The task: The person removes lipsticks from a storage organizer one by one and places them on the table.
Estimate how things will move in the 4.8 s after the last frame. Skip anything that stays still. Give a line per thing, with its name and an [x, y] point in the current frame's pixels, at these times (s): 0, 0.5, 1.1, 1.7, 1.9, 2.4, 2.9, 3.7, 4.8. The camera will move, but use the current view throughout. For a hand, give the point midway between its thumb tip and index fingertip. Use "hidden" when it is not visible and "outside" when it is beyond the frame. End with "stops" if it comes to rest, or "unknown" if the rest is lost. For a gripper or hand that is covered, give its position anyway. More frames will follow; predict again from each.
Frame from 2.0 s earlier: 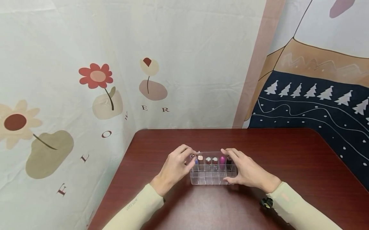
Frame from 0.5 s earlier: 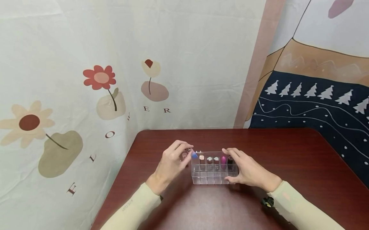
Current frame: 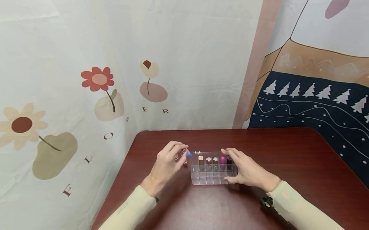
blue and pink gradient lipstick: [188, 155] [183, 156] [178, 159] [174, 163] [171, 163] [168, 162] stops
left hand: [182, 150] [177, 152] [172, 155] [168, 160] [166, 159] [164, 158] [165, 157] [165, 157] [173, 155]

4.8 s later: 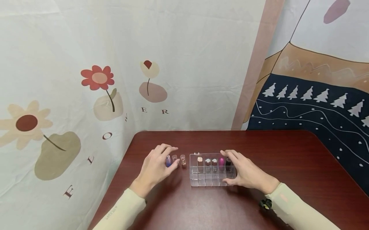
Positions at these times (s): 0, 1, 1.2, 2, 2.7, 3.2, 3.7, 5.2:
left hand: [172, 155] [193, 160] [196, 161] stops

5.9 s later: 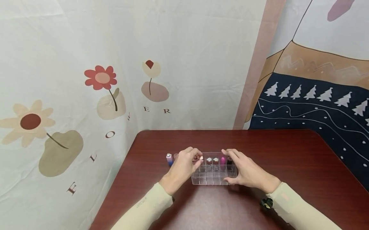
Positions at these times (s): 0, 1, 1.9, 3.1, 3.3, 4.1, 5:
rose gold lipstick: [201, 160] [198, 156] [188, 152] [184, 163] stops
left hand: [196, 159] [194, 156] [185, 151] [179, 164] stops

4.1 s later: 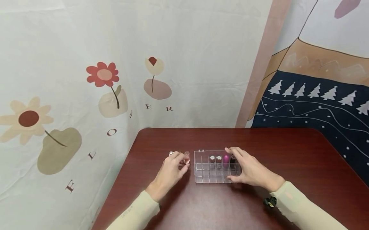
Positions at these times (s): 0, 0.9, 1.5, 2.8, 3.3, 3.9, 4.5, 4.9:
left hand: [183, 163] [182, 163] [187, 159] [210, 159] stops

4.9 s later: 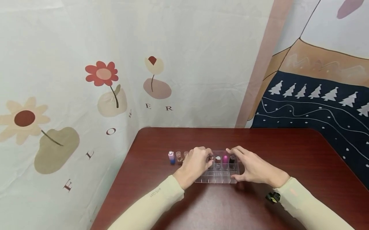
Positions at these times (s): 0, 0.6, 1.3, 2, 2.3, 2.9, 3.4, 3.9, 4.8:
dark lipstick with silver top: [211, 160] [211, 158] [210, 156] [206, 152] [203, 150] [198, 149] [193, 148] [186, 148] [174, 152]
left hand: [208, 159] [207, 157] [206, 154] [202, 151] [200, 150] [194, 148] [189, 147] [182, 148] [170, 152]

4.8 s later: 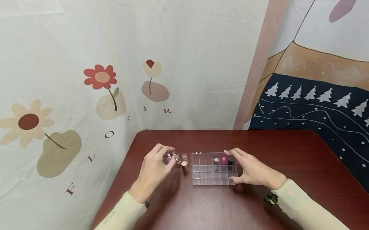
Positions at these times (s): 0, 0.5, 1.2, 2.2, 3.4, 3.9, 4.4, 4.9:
dark lipstick with silver top: [172, 153] [172, 157] [176, 164] stops
left hand: [168, 154] [168, 159] [172, 164] [171, 166] [178, 161] [194, 160] [207, 161] [212, 160]

